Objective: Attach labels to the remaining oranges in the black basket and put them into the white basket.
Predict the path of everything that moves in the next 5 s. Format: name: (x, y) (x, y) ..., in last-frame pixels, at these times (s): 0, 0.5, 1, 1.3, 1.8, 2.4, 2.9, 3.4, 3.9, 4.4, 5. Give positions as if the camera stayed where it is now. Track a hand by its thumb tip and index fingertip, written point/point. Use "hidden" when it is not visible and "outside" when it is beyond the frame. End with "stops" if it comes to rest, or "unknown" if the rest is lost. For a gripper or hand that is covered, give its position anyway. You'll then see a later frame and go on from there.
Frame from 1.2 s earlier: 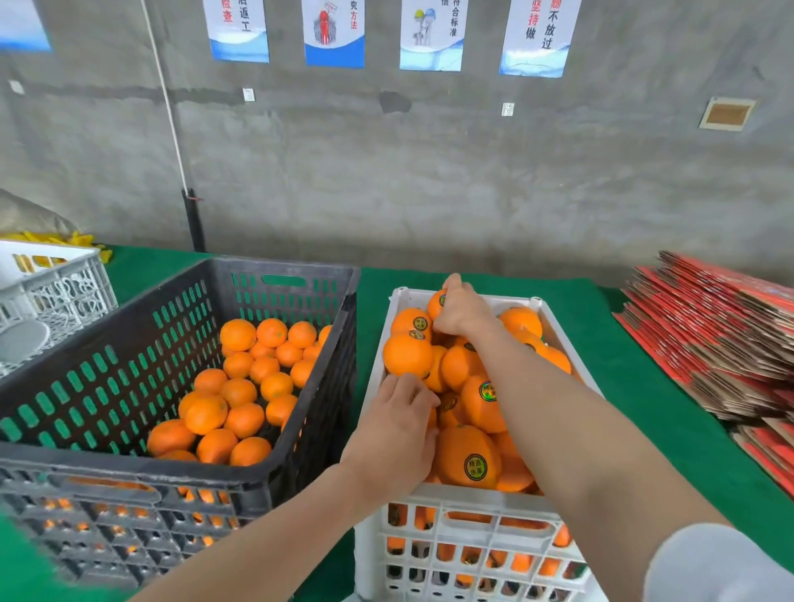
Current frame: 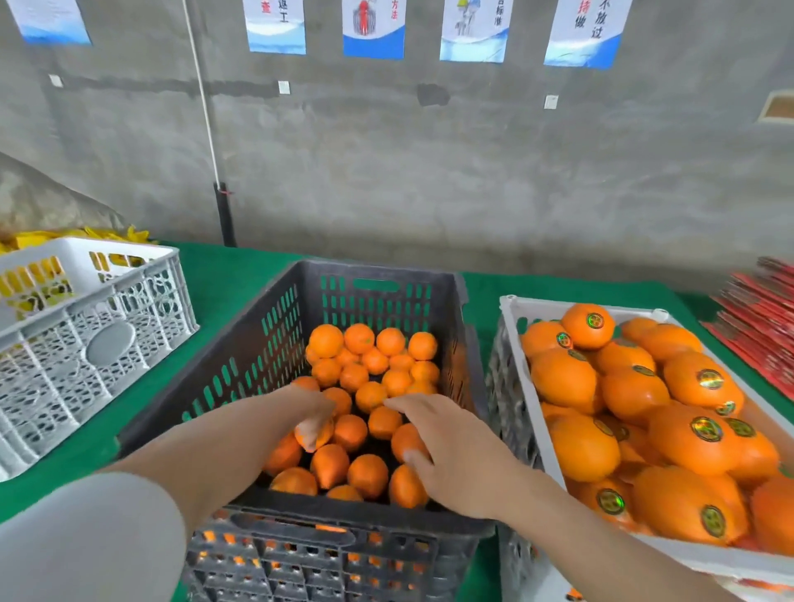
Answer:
orange: (313, 428) (372, 322) outside outside outside outside outside outside outside outside outside
left hand: (315, 445)/(326, 410) (387, 349)/(365, 296) outside outside outside outside outside outside outside outside outside
right hand: (398, 442)/(380, 387) (412, 420)/(393, 393) outside outside outside outside outside outside outside outside outside

